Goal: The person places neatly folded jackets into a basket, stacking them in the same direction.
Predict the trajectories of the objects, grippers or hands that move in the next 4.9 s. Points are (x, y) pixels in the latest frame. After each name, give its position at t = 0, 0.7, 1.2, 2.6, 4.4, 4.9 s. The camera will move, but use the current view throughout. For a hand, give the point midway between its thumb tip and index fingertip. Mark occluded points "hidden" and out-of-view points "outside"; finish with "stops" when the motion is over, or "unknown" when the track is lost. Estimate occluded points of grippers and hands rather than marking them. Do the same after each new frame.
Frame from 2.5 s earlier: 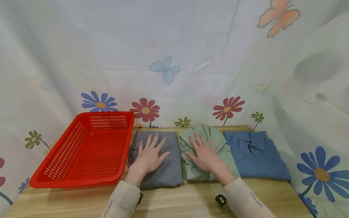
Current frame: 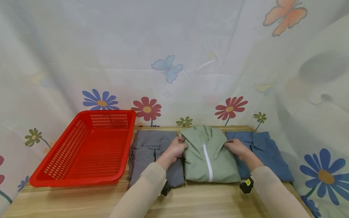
folded green jacket with white zipper: (209, 154) (210, 156) (200, 151) (129, 136) (97, 149) (98, 148)
left hand: (183, 141) (181, 140) (172, 134) (109, 119) unknown
right hand: (220, 143) (221, 140) (213, 133) (152, 118) (129, 122) (140, 137)

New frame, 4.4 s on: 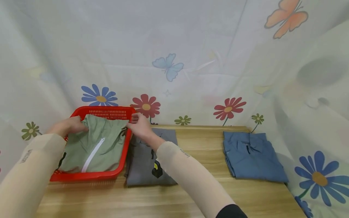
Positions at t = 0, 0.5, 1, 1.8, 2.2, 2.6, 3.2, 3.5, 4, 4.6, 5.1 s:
folded gray jacket: (151, 157) (151, 157) (155, 155) (161, 156) (168, 157) (174, 158) (174, 158) (174, 158) (175, 159) (175, 159) (177, 161)
right hand: (127, 120) (138, 135) (151, 145) (163, 150) (169, 151) (177, 150) (193, 147) (193, 149) (189, 148) (190, 147) (192, 146)

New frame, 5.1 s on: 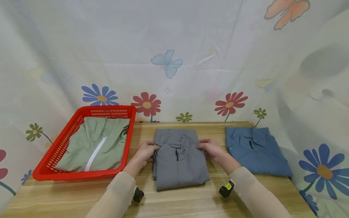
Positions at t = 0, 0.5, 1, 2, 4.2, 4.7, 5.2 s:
folded gray jacket: (179, 158) (180, 160) (179, 159) (155, 147) (99, 140) (98, 141) (96, 142)
left hand: (155, 143) (155, 144) (153, 141) (131, 127) unknown
right hand: (193, 143) (194, 141) (192, 139) (173, 129) (126, 124) (131, 126) (143, 139)

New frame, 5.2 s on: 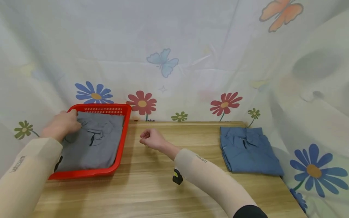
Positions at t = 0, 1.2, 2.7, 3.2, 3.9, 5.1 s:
folded blue jacket: (250, 150) (250, 150) (249, 149) (236, 148) (212, 146) (179, 150)
right hand: (138, 138) (176, 150) (239, 144) (230, 142) (208, 142) (176, 143)

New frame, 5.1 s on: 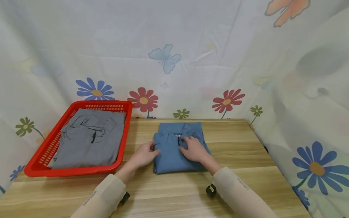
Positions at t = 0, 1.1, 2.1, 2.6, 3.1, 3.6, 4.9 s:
folded blue jacket: (181, 148) (181, 147) (181, 146) (180, 149) (179, 148) (173, 143) (132, 130)
left hand: (155, 145) (155, 140) (157, 137) (157, 138) (156, 136) (149, 130) (107, 116)
right hand: (178, 141) (198, 144) (197, 140) (198, 142) (195, 138) (190, 133) (153, 118)

